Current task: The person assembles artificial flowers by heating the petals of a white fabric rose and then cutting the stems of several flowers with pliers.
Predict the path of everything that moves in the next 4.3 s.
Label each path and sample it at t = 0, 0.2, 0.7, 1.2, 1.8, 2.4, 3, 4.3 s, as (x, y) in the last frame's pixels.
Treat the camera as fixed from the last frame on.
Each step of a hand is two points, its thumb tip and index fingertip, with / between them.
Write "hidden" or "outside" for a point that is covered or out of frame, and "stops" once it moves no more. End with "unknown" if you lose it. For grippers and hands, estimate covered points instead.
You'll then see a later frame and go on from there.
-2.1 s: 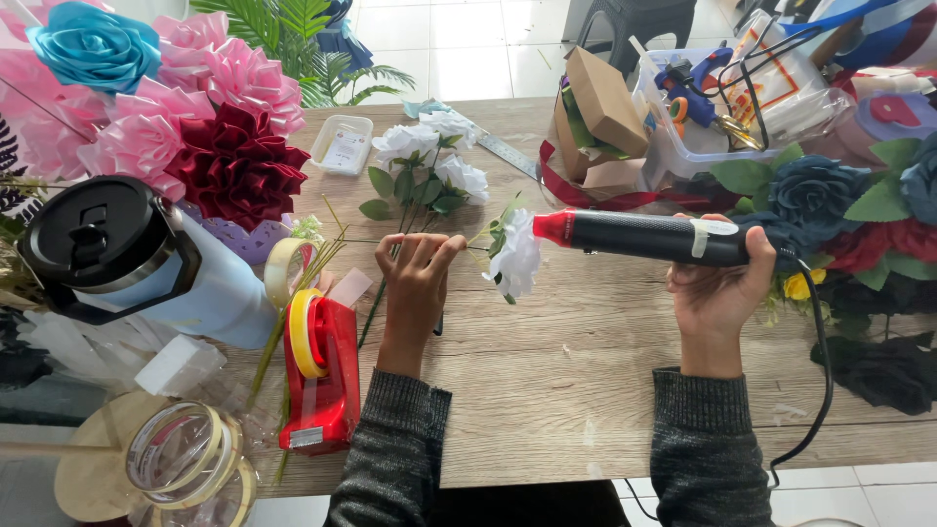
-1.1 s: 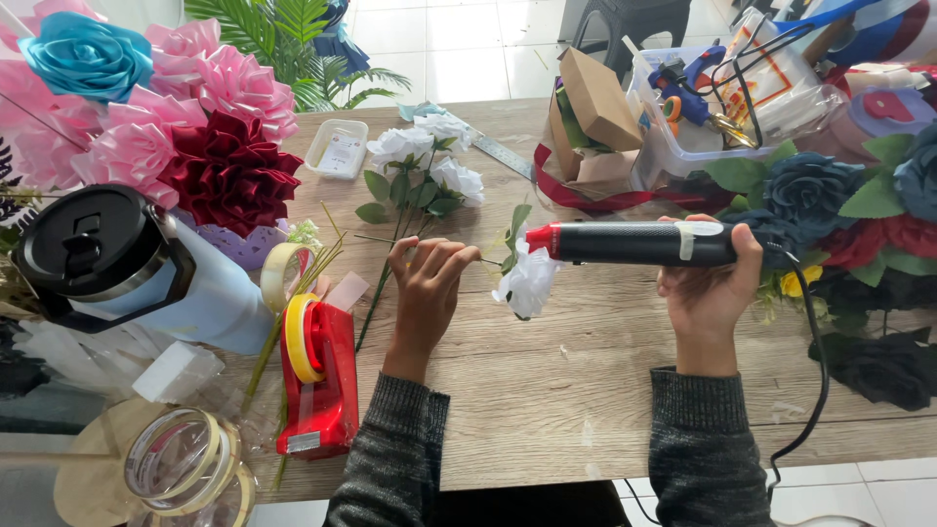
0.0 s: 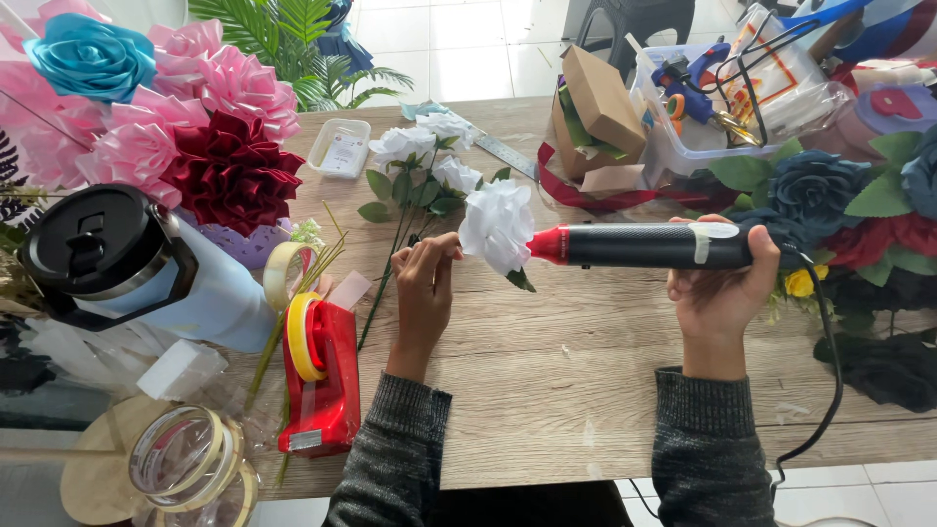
white fabric rose with stem: (496, 227) (502, 226) (504, 220) (504, 222) (492, 231) (493, 230) (506, 255) (519, 271)
left hand: (447, 255)/(462, 248) (452, 257)/(467, 247) (455, 255)/(468, 243) (452, 254)/(467, 244) (447, 256)/(458, 251) (449, 254)/(462, 248) (458, 259)/(472, 251) (465, 258)/(478, 259)
right hand: (760, 231)/(699, 221) (753, 230)/(693, 222) (754, 230)/(692, 222) (761, 230)/(700, 220) (784, 238)/(721, 222) (752, 232)/(690, 225) (771, 232)/(710, 220) (783, 237)/(721, 223)

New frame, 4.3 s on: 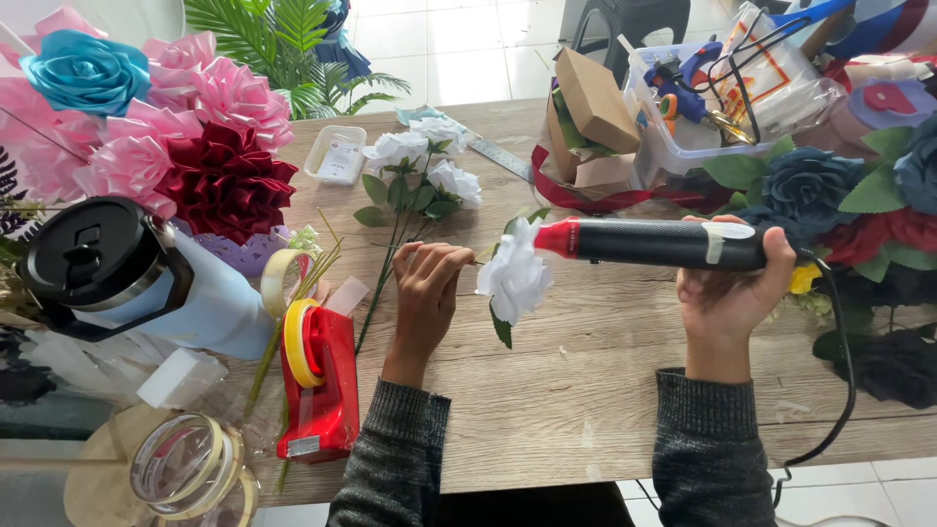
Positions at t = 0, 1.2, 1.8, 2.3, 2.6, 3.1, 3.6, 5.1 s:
white fabric rose with stem: (514, 272) (524, 280) (511, 263) (502, 249) (504, 236) (510, 231) (507, 229) (531, 266)
black heat gun with red nozzle: (659, 243) (649, 249) (658, 245) (651, 251) (648, 253) (644, 255) (658, 256) (648, 247)
left hand: (459, 261)/(473, 262) (465, 266)/(479, 267) (463, 263)/(476, 266) (458, 262)/(469, 260) (456, 260)/(468, 255) (453, 259)/(468, 252) (445, 256)/(461, 245) (466, 262)/(481, 258)
right hand: (775, 234)/(713, 221) (761, 230)/(699, 224) (770, 232)/(708, 223) (756, 231)/(696, 226) (754, 231)/(692, 228) (759, 235)/(696, 229) (776, 238)/(711, 225) (766, 234)/(703, 224)

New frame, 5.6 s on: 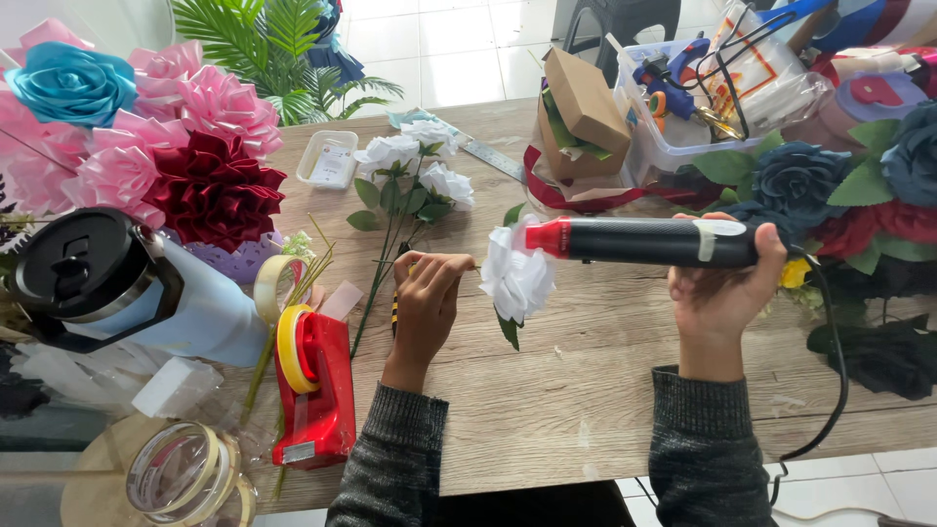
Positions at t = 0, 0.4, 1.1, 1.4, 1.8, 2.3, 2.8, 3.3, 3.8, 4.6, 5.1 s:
white fabric rose with stem: (517, 274) (499, 257) (500, 239) (500, 232) (512, 238) (500, 228) (498, 230) (492, 233) (484, 223) (500, 231) (490, 227)
black heat gun with red nozzle: (651, 242) (654, 245) (638, 254) (640, 251) (635, 251) (661, 243) stops
left hand: (459, 267)/(472, 268) (454, 265)/(463, 264) (447, 259)/(459, 257) (444, 259)/(458, 252) (453, 264)/(469, 254) (440, 256)/(447, 251) (448, 261)/(444, 256) (451, 263)/(449, 257) (444, 259)/(446, 255) (448, 260)/(453, 251) (446, 261)/(447, 259)
right hand: (769, 231)/(705, 219) (770, 233)/(706, 223) (749, 230)/(686, 226) (755, 231)/(689, 225) (752, 233)/(688, 226) (779, 231)/(714, 222) stops

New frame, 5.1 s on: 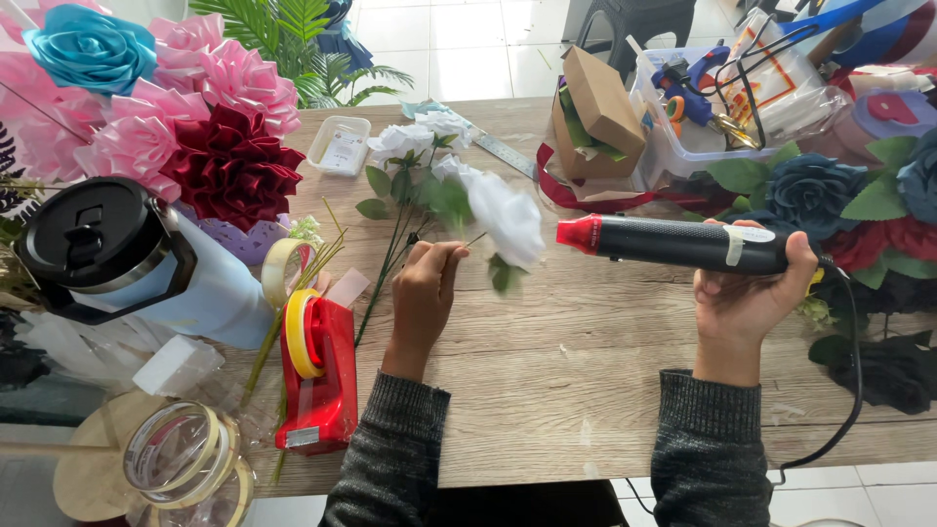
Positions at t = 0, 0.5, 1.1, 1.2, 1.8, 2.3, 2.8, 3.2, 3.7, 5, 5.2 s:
white fabric rose with stem: (505, 221) (516, 227) (530, 229) (529, 224) (515, 220) (511, 220) (514, 222) (504, 213) (520, 238) (492, 199) (517, 211)

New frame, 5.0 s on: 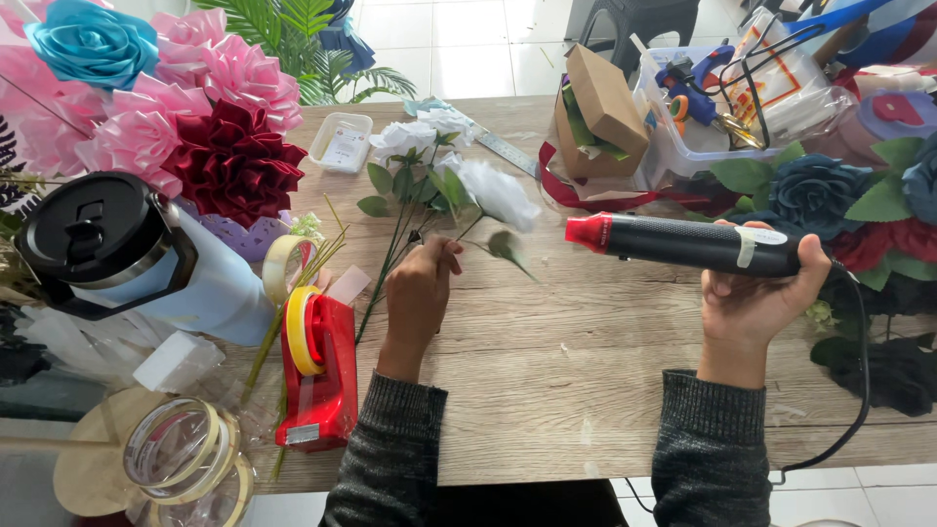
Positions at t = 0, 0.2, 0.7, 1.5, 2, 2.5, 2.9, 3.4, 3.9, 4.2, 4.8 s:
white fabric rose with stem: (495, 198) (519, 209) (517, 231) (519, 229) (510, 214) (477, 273) (518, 233) (511, 219) (519, 230) stops
left hand: (450, 248)/(456, 256) (459, 253)/(466, 248) (465, 260)/(456, 270) (464, 256)/(464, 253) (457, 251)/(460, 242) (440, 258)/(423, 224) (459, 262)/(476, 235) (460, 256)/(462, 259) (465, 256)/(465, 255) (461, 252)/(463, 259) (462, 255)/(466, 252)

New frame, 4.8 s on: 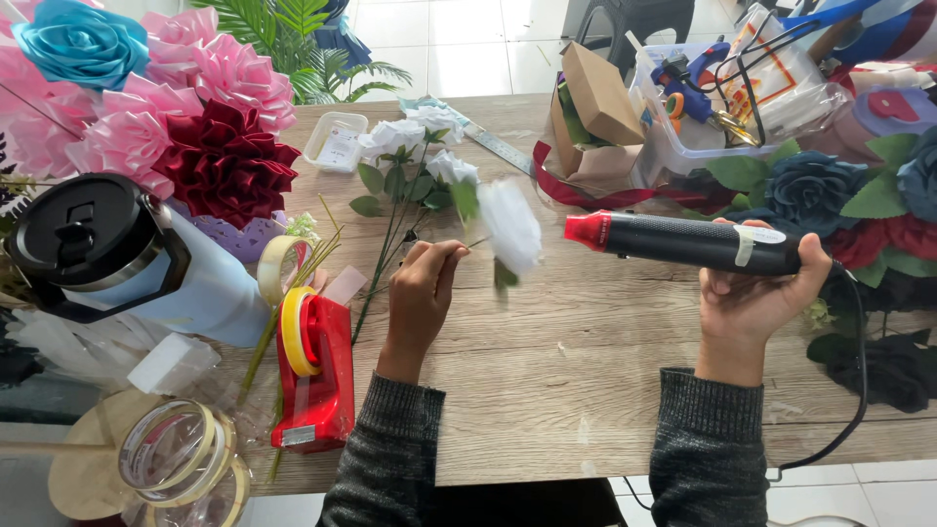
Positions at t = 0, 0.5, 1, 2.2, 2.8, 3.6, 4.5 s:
white fabric rose with stem: (508, 227) (512, 228) (508, 222) (513, 234) (501, 219) (508, 227) (529, 278)
black heat gun with red nozzle: (690, 242) (692, 243) (691, 242) (691, 243) (693, 243) (621, 221) (614, 226)
left hand: (458, 255)/(462, 252) (461, 255)/(457, 253) (459, 255)/(465, 253) (466, 262)/(459, 266) (460, 256)/(460, 254) (463, 251)/(464, 247) (495, 275)/(500, 264)
right hand: (810, 240)/(744, 228) (810, 241)/(744, 226) (809, 243)/(745, 226) (810, 243)/(746, 226) (813, 244)/(747, 228) (702, 219)/(666, 236) (607, 264)/(558, 236)

